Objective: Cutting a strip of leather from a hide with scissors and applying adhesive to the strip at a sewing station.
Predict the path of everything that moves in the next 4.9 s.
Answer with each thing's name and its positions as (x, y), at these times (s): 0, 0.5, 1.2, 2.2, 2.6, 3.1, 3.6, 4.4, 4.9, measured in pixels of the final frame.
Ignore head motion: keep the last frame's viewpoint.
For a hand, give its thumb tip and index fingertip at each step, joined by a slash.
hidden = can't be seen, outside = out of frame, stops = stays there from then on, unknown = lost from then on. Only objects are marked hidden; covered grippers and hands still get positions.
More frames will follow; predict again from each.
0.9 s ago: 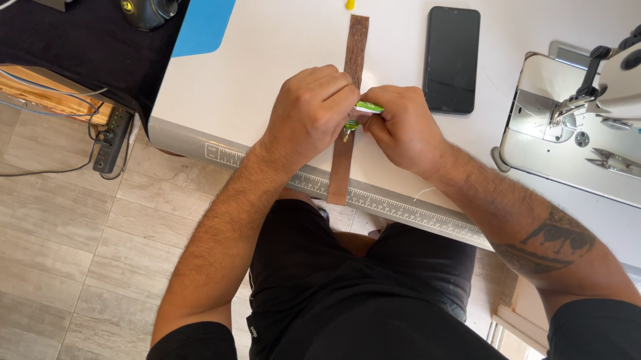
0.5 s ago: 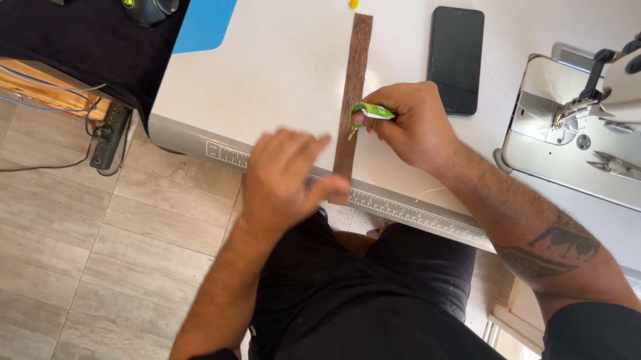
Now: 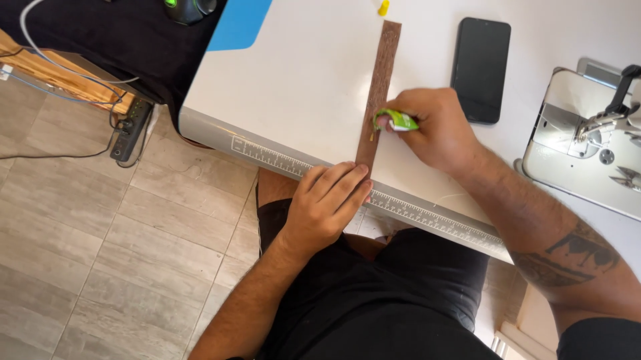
green glue tube: (395, 120) (392, 117) (395, 120) (386, 126) (384, 116) (382, 112) (377, 122) (372, 146) (379, 127)
brown leather strip: (378, 105) (375, 97) (378, 96) (376, 98) (375, 94) stops
right hand: (379, 121)/(379, 114) (376, 116)/(377, 115) (382, 126)/(382, 119) (382, 129)/(378, 124) (378, 111)/(370, 115) (369, 112)/(369, 115) (362, 120)/(364, 123) (367, 140)/(362, 143) (377, 133)/(369, 129)

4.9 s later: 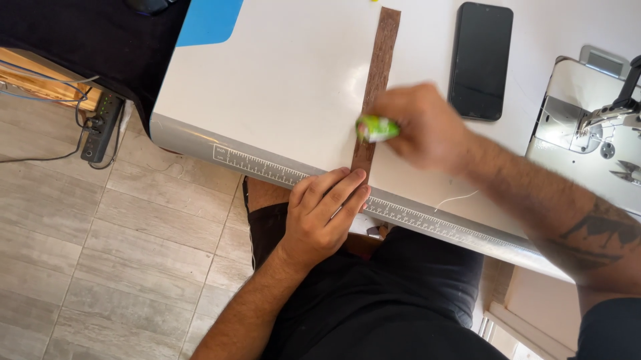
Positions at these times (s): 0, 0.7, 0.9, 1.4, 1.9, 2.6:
green glue tube: (376, 128) (393, 106) (383, 137) (391, 114) (388, 131) (389, 165)
left hand: (367, 199)/(369, 188) (366, 192)/(368, 189) (366, 193)/(368, 189) (365, 205)/(369, 189) (368, 199)/(367, 180) (363, 183)/(355, 180)
right hand: (373, 134)/(365, 130) (371, 108)/(395, 115) (374, 136)/(373, 137) (378, 114)/(376, 109) (374, 128)/(372, 127) (365, 158)/(364, 152)

